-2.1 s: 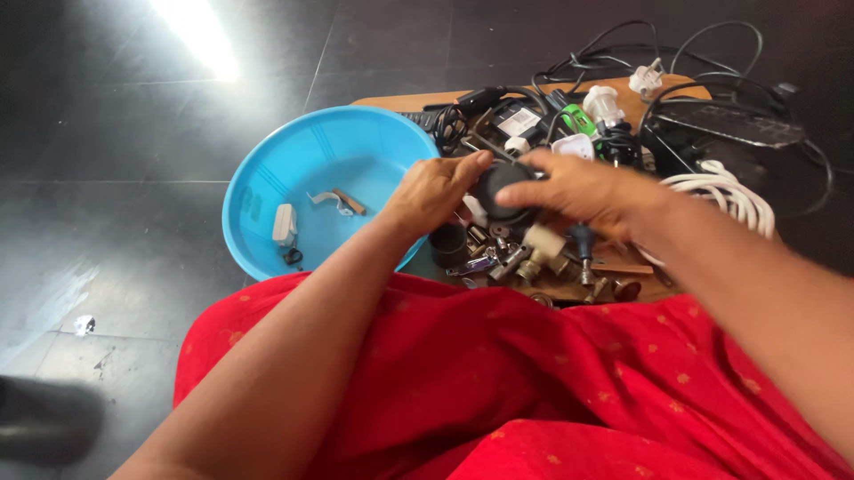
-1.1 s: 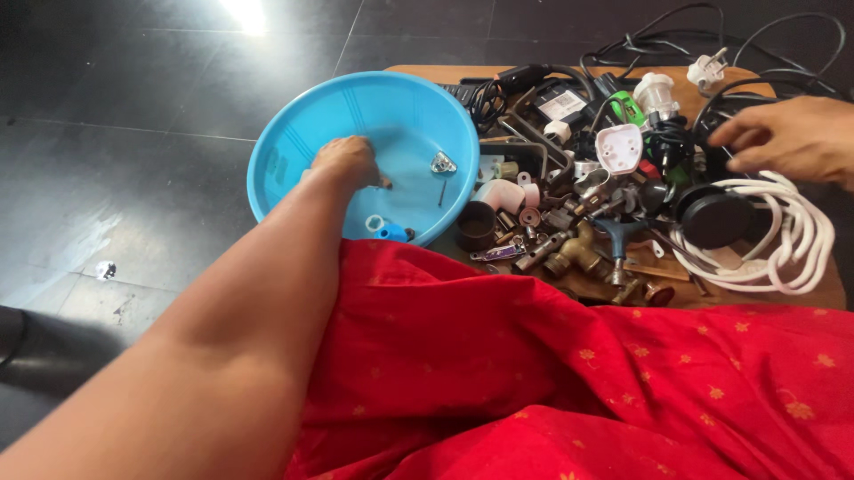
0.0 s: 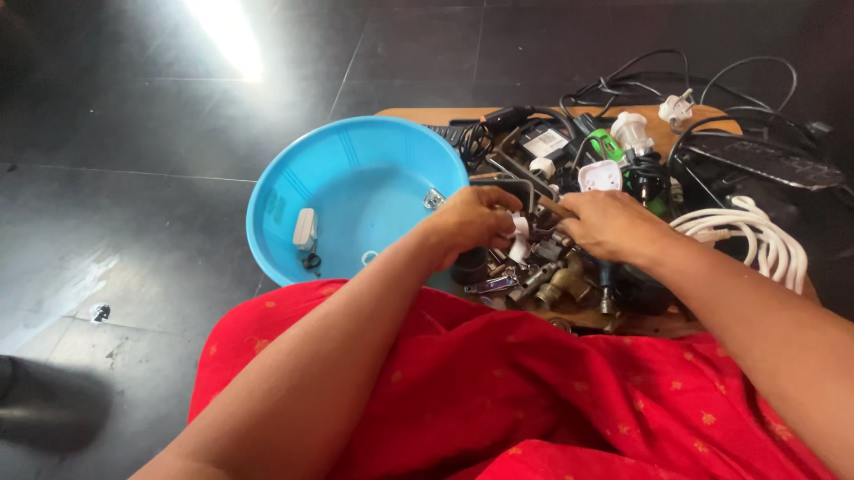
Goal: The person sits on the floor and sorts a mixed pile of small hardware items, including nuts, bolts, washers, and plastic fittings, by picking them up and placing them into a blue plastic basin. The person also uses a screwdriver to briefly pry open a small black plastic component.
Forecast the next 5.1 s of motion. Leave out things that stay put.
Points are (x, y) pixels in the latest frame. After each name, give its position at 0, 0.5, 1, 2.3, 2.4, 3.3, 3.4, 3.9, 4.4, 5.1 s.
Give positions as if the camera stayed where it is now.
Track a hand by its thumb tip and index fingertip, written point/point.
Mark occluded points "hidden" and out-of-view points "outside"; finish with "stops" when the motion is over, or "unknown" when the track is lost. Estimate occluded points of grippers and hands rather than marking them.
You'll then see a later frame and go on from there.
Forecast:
white pipe saddle clamp: (518, 233) (548, 237) hidden (563, 260) stops
blue plastic fitting: (386, 268) (386, 268) (391, 265) (483, 201) (492, 203) (579, 206) (567, 221) (521, 242) stops
white rectangular plastic block: (306, 228) (306, 228) (306, 228) (306, 228) (306, 228) (306, 228) (306, 228) (306, 228) (306, 228) (526, 172)
left hand: (513, 222)/(523, 209) (407, 217)/(390, 211) (410, 257)/(394, 261) (491, 174)/(498, 174) (495, 176)/(497, 180) (412, 260)/(402, 257) (409, 265)/(400, 263) (478, 192)/(478, 171) (333, 214)/(310, 205) (527, 191)/(503, 152)
right hand: (555, 228)/(557, 210) (540, 251)/(543, 232) (538, 263)/(537, 240) (536, 219)/(539, 201) (525, 204)/(514, 190) (584, 210)/(571, 189) (578, 223)/(565, 201) (511, 208)/(505, 186) (553, 225)/(554, 193) (532, 164)/(521, 169)

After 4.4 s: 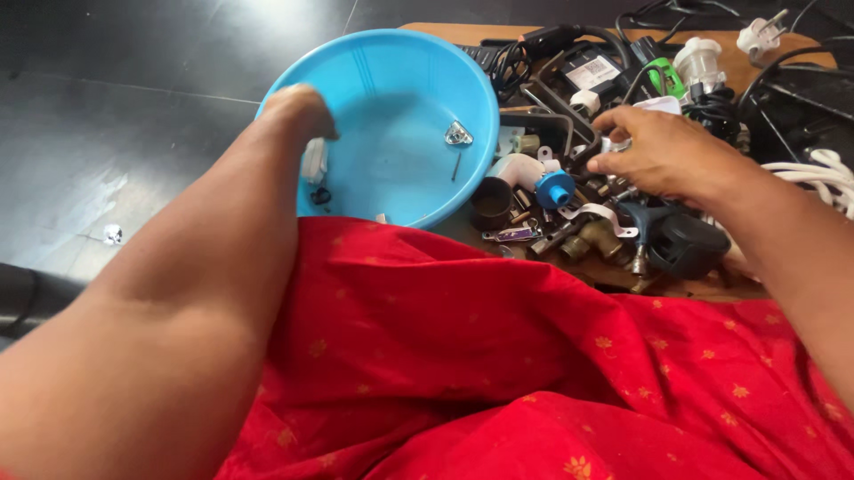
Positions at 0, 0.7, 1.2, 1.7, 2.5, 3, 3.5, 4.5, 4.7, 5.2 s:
white rectangular plastic block: (314, 160) (578, 90) (602, 165) stops
left hand: (348, 146)/(322, 136) (571, 121)/(545, 73) (329, 170)/(312, 171) (425, 97)/(426, 98) (380, 186)/(355, 178) (382, 203)/(370, 196) (542, 74)/(531, 81) (413, 210)/(394, 212) (418, 187)/(403, 190) (466, 93)/(451, 92)
right hand: (593, 166)/(598, 128) (581, 87)/(564, 95) (606, 119)/(625, 91) (577, 110)/(571, 97) (588, 117)/(587, 99) (563, 148)/(557, 139) (553, 118)/(546, 110) (575, 149)/(575, 134) (571, 147)/(568, 134) (581, 119)/(579, 98)

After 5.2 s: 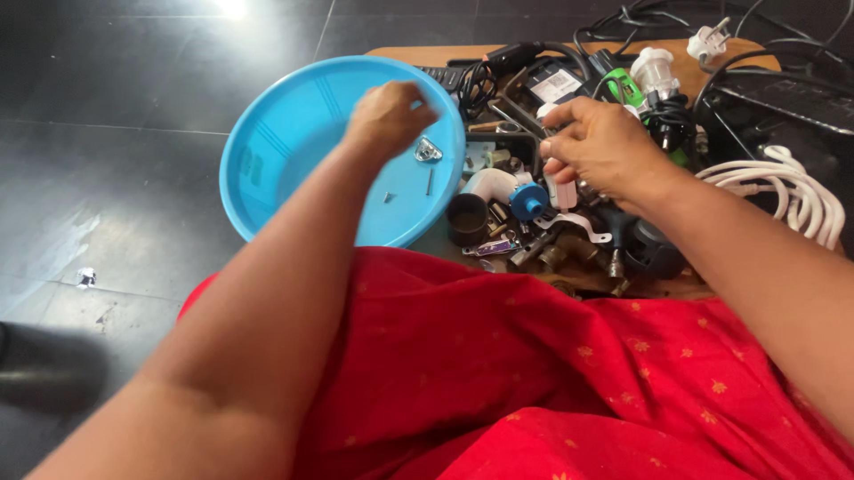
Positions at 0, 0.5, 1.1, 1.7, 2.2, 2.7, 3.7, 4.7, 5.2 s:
triangular metal piece: (427, 151) (427, 151) (427, 151) hidden hidden (520, 114) hidden hidden hidden
purple and silver nail clipper: (492, 247) (492, 247) (492, 247) (492, 247) (492, 247) (492, 247) (492, 247) (492, 247) (527, 199)
blue plastic basin: (342, 156) (342, 156) (342, 156) (342, 156) (342, 156) (342, 156) (342, 156) (319, 167) (332, 162)
left hand: (439, 125)/(426, 124) (410, 183)/(399, 190) (424, 143)/(411, 127) (418, 163)/(416, 162) (426, 173)/(422, 171) (523, 125)/(518, 130) (414, 200)/(403, 205) (433, 166)/(438, 129) (462, 164)/(460, 140)
right hand: (544, 145)/(542, 126) (541, 156)/(539, 142) (548, 157)/(545, 139) (544, 174)/(545, 163) (543, 186)/(541, 172) (535, 132)/(528, 121) (554, 146)/(545, 144) (530, 217)/(513, 207) (510, 251)/(501, 243)

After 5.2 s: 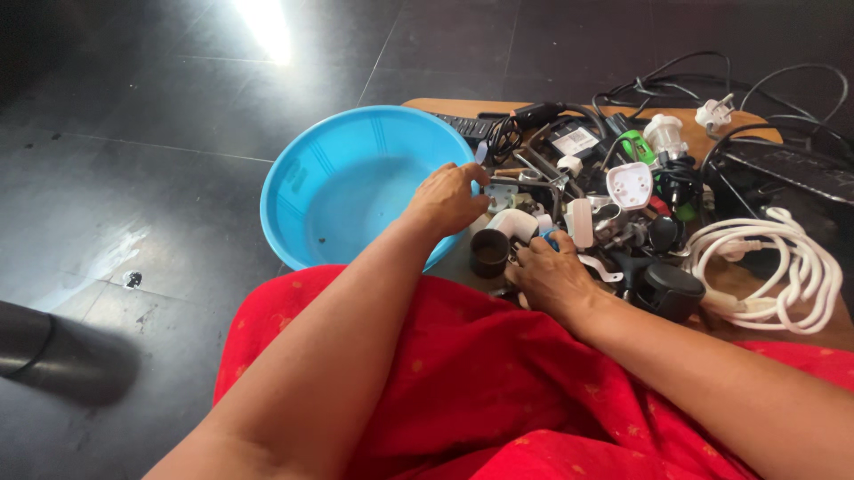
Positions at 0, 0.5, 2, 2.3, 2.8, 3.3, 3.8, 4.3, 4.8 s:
purple and silver nail clipper: (542, 245) (590, 188) (580, 178) (577, 195) (550, 170) (555, 214) (487, 208) (413, 202) (413, 202)
small shiny metal rings: hidden hidden hidden hidden hidden hidden (537, 276) (537, 276) (559, 192)
left hand: (485, 201)/(485, 179) (574, 186)/(583, 191) (558, 178)/(561, 177) (566, 209)/(566, 201) (544, 142)/(563, 131) (567, 245)/(577, 242) (456, 128)/(431, 126) (530, 193)/(526, 172) (558, 190)/(559, 176)
right hand: (526, 286)/(517, 277) (589, 205)/(573, 212) (597, 174)/(591, 174) (582, 198)/(582, 200) (607, 164)/(599, 163) (577, 224)/(579, 211) (557, 268)/(554, 262) (564, 261)/(570, 264) (574, 185)/(567, 197)

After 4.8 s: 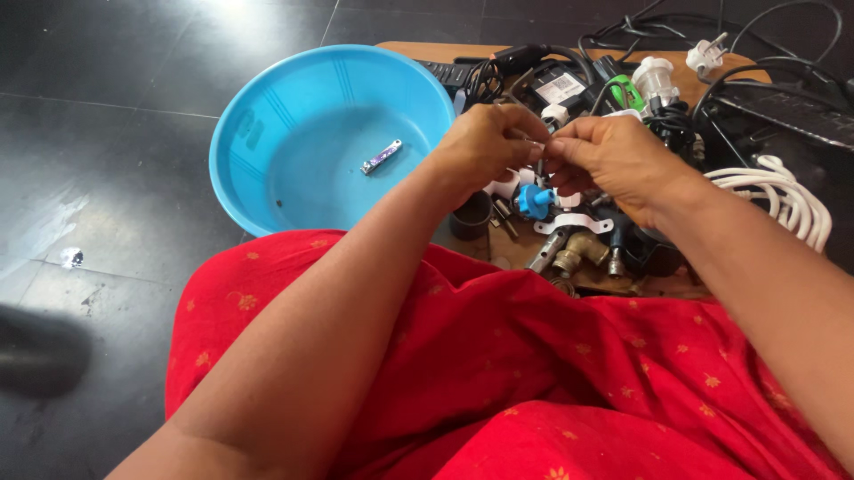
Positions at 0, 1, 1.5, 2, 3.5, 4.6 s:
small shiny metal rings: (542, 149) (432, 181) (387, 194) stops
left hand: (540, 148)/(541, 134) (433, 115)/(444, 89) (532, 131)/(520, 138) (494, 128)/(500, 130) (475, 152)/(481, 127) (502, 214)/(536, 159)
right hand: (556, 144)/(549, 156) (579, 131)/(575, 129) (551, 153)/(544, 171) (542, 259)/(532, 239) (515, 231)/(522, 232) (589, 221)/(564, 206)

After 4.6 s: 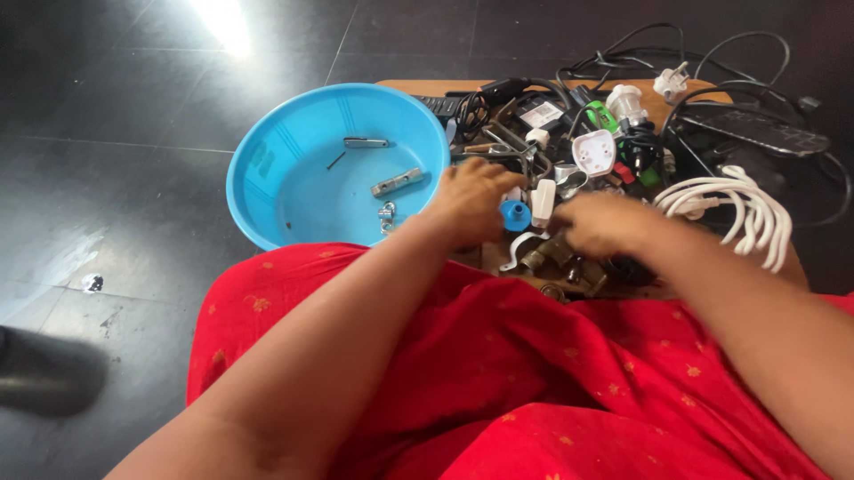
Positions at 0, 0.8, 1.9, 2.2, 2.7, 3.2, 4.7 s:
white pipe saddle clamps: hidden hidden hidden hidden (571, 169) (514, 158) (531, 147)
left hand: (494, 228)/(523, 177) (496, 234)/(500, 227) (425, 148)/(425, 120) (460, 180)/(471, 158) (480, 171)/(488, 155) (510, 152)/(509, 161) (503, 136)/(517, 163)
right hand: (577, 233)/(553, 220) (578, 216)/(589, 199) (572, 187)/(586, 185) (562, 209)/(577, 204) (561, 187)/(569, 186) (538, 163)/(526, 170) (533, 151)/(531, 142)

